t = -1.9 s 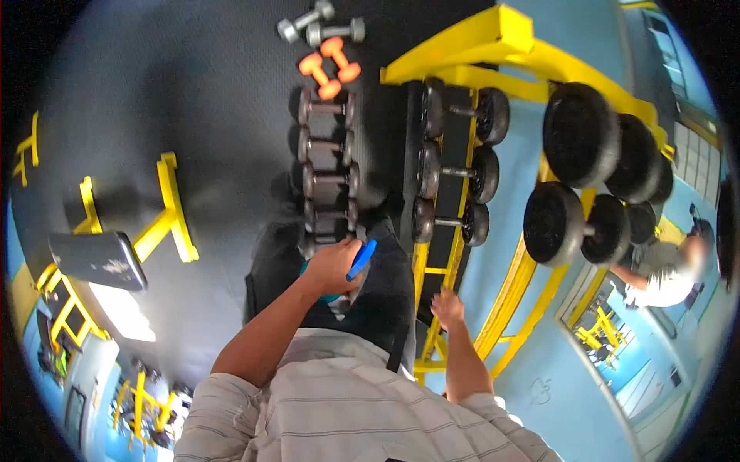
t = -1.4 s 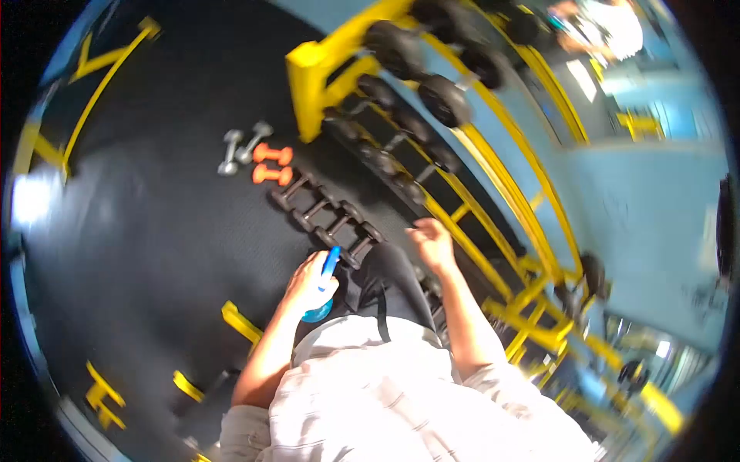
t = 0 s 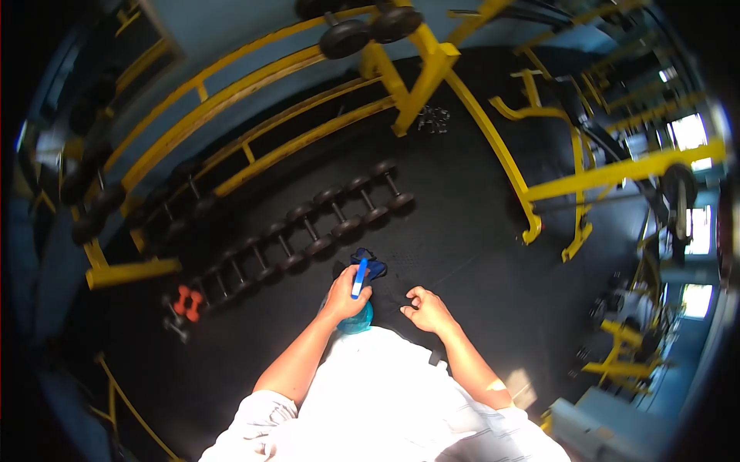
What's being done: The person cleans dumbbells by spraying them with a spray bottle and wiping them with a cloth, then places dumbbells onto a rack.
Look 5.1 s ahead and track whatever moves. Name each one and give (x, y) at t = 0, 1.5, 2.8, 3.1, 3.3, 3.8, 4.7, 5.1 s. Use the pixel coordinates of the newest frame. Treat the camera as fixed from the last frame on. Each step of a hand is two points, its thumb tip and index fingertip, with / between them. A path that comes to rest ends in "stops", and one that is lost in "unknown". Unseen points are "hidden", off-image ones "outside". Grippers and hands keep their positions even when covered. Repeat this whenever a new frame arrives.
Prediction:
teal spray bottle with blue trigger: (358, 295) (375, 288) (366, 316) (368, 310) (367, 310) (356, 320) (347, 325) (347, 328)
blue and gray cloth: (368, 264) (368, 264) hidden hidden hidden (330, 273) (325, 275) (317, 296)
large dark metal dumbbell: (339, 215) (331, 225) (337, 280) stops
left hand: (368, 291)/(363, 270) (375, 283)/(367, 279) (367, 315)/(360, 311) (369, 308)/(364, 305) (368, 308)/(361, 305) (356, 317)/(348, 314) (347, 322)/(339, 320) (347, 326)/(340, 324)
right hand: (404, 310)/(411, 296) (349, 229)/(343, 223) (351, 269)/(342, 266) (369, 262)/(366, 254) (375, 263)/(374, 251) (339, 274)/(332, 263) (332, 273)/(325, 261) (320, 294)/(320, 284)

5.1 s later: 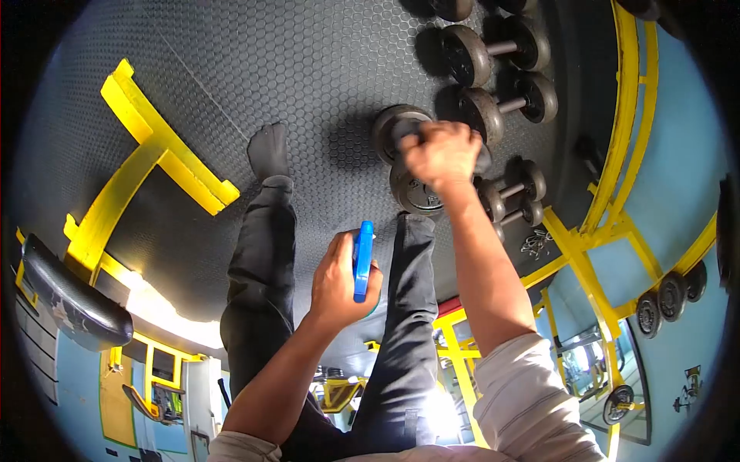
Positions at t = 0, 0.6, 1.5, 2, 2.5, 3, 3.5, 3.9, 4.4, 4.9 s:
teal spray bottle with blue trigger: (363, 268) (367, 271) (326, 245) (337, 252) (356, 265) (342, 274) (338, 271) (340, 273) (347, 275) (346, 269)
blue and gray cloth: (414, 135) (462, 144) (478, 110) (430, 134) (355, 220) (356, 212) (341, 198) (389, 235) (370, 238) (364, 220)
large dark metal dumbbell: (414, 161) (414, 161) (414, 161) (418, 159) (374, 196) (366, 203) stops
left hand: (370, 267)/(363, 238) (372, 267)/(366, 238) (334, 234)/(309, 207) (343, 245)/(323, 214) (360, 272)/(350, 246) (348, 278)/(339, 250) (344, 273)/(335, 246) (343, 277)/(335, 248) (352, 280)/(343, 251) (351, 276)/(340, 246)
right hand: (414, 140)/(429, 133) (451, 177)/(465, 148) (506, 113)/(486, 92) (433, 178)/(447, 134) (355, 246)/(361, 231) (344, 225)/(360, 206) (328, 216)/(340, 215) (374, 239)/(380, 239) (379, 229)/(370, 231) (364, 208)/(363, 209)

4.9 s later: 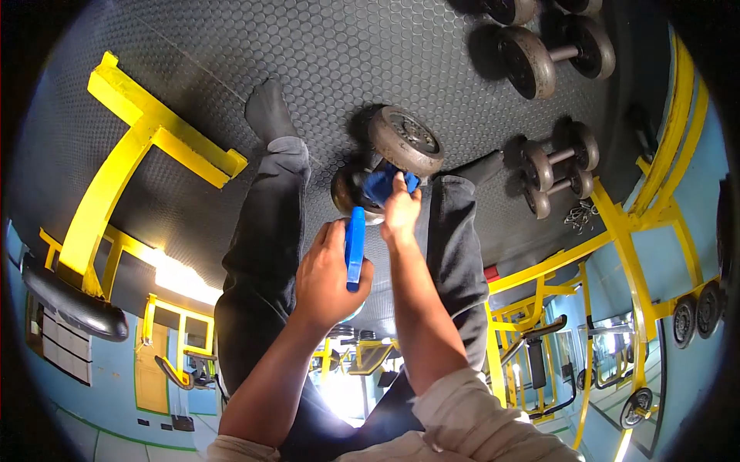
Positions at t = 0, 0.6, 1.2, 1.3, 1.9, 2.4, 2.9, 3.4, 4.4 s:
teal spray bottle with blue trigger: (355, 254) (342, 250) (356, 244) (360, 247) (388, 271) (374, 245) (364, 244) (354, 242) (354, 240)
blue and gray cloth: (387, 186) (458, 169) (388, 95) (400, 120) (466, 154) (375, 120) (402, 157) (416, 124) (389, 118)
large dark metal dumbbell: (385, 165) (355, 165) (360, 163) (359, 165) (375, 165) (372, 155) (368, 150) (365, 157) (350, 158)
left hand: (361, 263)/(347, 225) (350, 256)/(329, 216) (358, 255)/(344, 214) (362, 256)/(349, 215) (396, 260)/(385, 235) (379, 241)/(372, 206) (370, 241)/(360, 205) (359, 241)/(350, 204) (355, 246)/(342, 202)
right hand: (387, 171)/(387, 172) (419, 203)/(432, 181) (373, 113)/(391, 119) (377, 142)/(394, 133) (473, 139)/(462, 147) (349, 154)/(352, 123) (383, 189)/(384, 162) (429, 133)/(411, 126) (409, 141)/(406, 135)

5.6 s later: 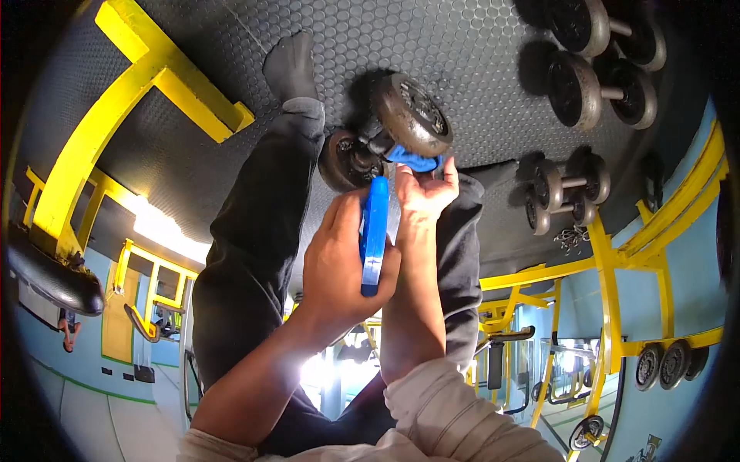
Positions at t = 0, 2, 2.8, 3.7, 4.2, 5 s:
teal spray bottle with blue trigger: (373, 239) (375, 250) (358, 316) hidden hidden hidden
blue and gray cloth: (401, 154) (468, 142) stops
large dark metal dumbbell: (385, 136) (394, 142) (467, 230) (545, 433) (598, 458) hidden
left hand: (378, 241)/(375, 196) (379, 242)/(383, 200) (373, 312)/(379, 281) unknown
right hand: (449, 159)/(435, 140) (389, 156)/(398, 155) (456, 193)/(453, 199) (555, 414)/(563, 403) (608, 433)/(618, 421) unknown

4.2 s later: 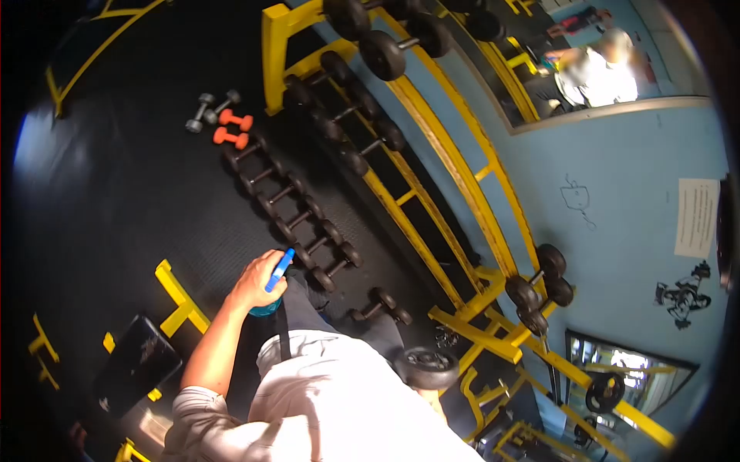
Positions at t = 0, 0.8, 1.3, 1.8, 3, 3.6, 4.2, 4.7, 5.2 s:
teal spray bottle with blue trigger: (274, 281) (324, 242) (365, 229) (375, 238) (333, 243) (265, 291) (321, 378) (340, 372) (339, 368)
large dark metal dumbbell: (425, 373) (421, 236) (403, 202) (403, 183) (396, 179) stops
left hand: (281, 283)/(284, 259) (328, 241)/(326, 226) (370, 231)/(361, 218) (380, 238)/(368, 226) (337, 245)/(333, 230) (275, 291)/(281, 270) (322, 381)/(340, 375) (342, 377)/(355, 372) (339, 370)/(342, 361)
right hand: (388, 355)/(385, 347) (402, 243)/(400, 242) (392, 211)/(398, 207) (400, 197)/(401, 190) (399, 205)/(403, 200) (391, 310)/(388, 312) (297, 423)/(298, 422) (321, 418)/(326, 417) (375, 360)/(382, 353)

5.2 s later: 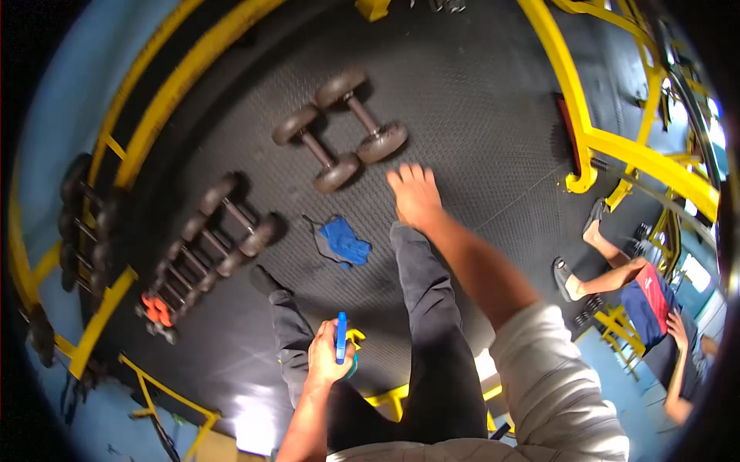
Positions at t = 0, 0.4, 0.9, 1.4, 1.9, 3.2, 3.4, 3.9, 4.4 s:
teal spray bottle with blue trigger: (343, 345) (372, 320) (346, 359) (295, 388) (275, 376) (297, 357) (305, 354) (309, 353) (332, 340)
blue and gray cloth: (340, 240) (340, 240) (340, 240) (340, 240) (340, 240) (339, 231) (348, 249) (364, 327) (365, 320)
smaller dark metal dumbbell: (362, 115) (359, 114) (366, 131) (380, 312) (293, 308) (303, 272) stops
left hand: (348, 347)/(340, 324) (378, 321)/(373, 303) (348, 356)/(343, 336) (298, 383)/(288, 366) (278, 371)/(267, 358) (301, 356)/(297, 340) (308, 355)/(306, 339) (311, 348)/(303, 332) (330, 333)/(323, 324)
right hand: (402, 200)/(393, 177) (380, 147)/(373, 140) (397, 162)/(384, 150) (406, 335)/(397, 314) (310, 332)/(305, 316) (350, 249)/(359, 224) (356, 263)/(362, 260) (387, 350)/(386, 343) (393, 335)/(382, 320)

